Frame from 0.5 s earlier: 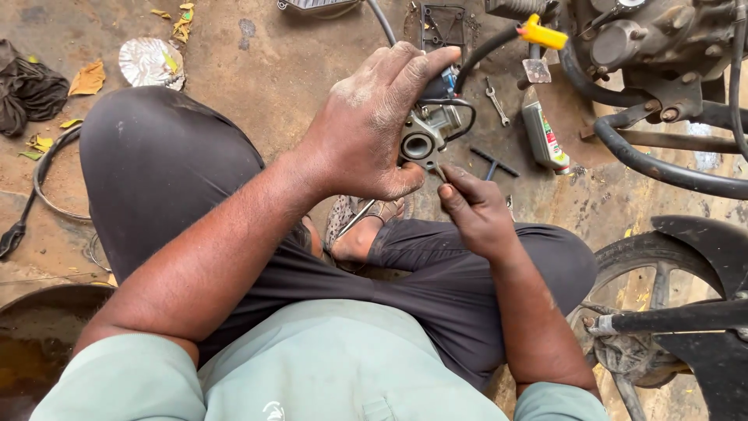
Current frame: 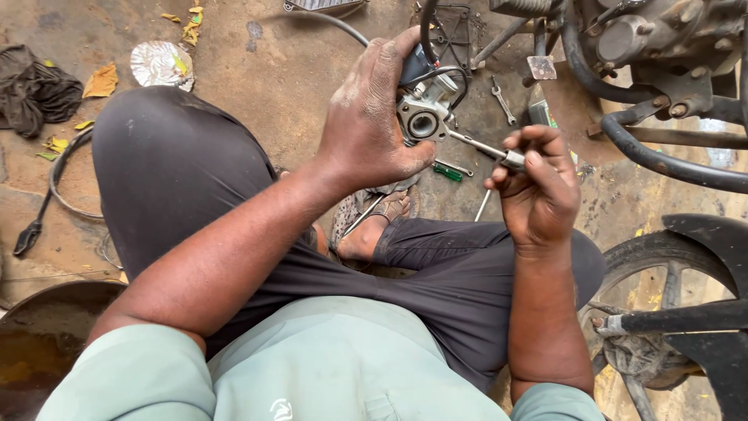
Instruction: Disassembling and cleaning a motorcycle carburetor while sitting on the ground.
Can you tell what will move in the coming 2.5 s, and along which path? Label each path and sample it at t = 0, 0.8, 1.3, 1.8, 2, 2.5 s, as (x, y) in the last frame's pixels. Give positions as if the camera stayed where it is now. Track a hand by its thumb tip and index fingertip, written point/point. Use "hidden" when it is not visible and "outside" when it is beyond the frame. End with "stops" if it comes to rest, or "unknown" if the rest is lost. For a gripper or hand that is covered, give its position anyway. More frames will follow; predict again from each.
left hand: (421, 136)/(413, 32) (421, 135)/(404, 32) (418, 130)/(397, 23) (421, 128)/(393, 21) (425, 131)/(397, 34) (418, 128)/(397, 23)
right hand: (534, 149)/(525, 133) (522, 147)/(518, 147) (516, 149)/(514, 142) (518, 148)/(505, 153) (517, 147)/(520, 137) (527, 145)/(506, 151)

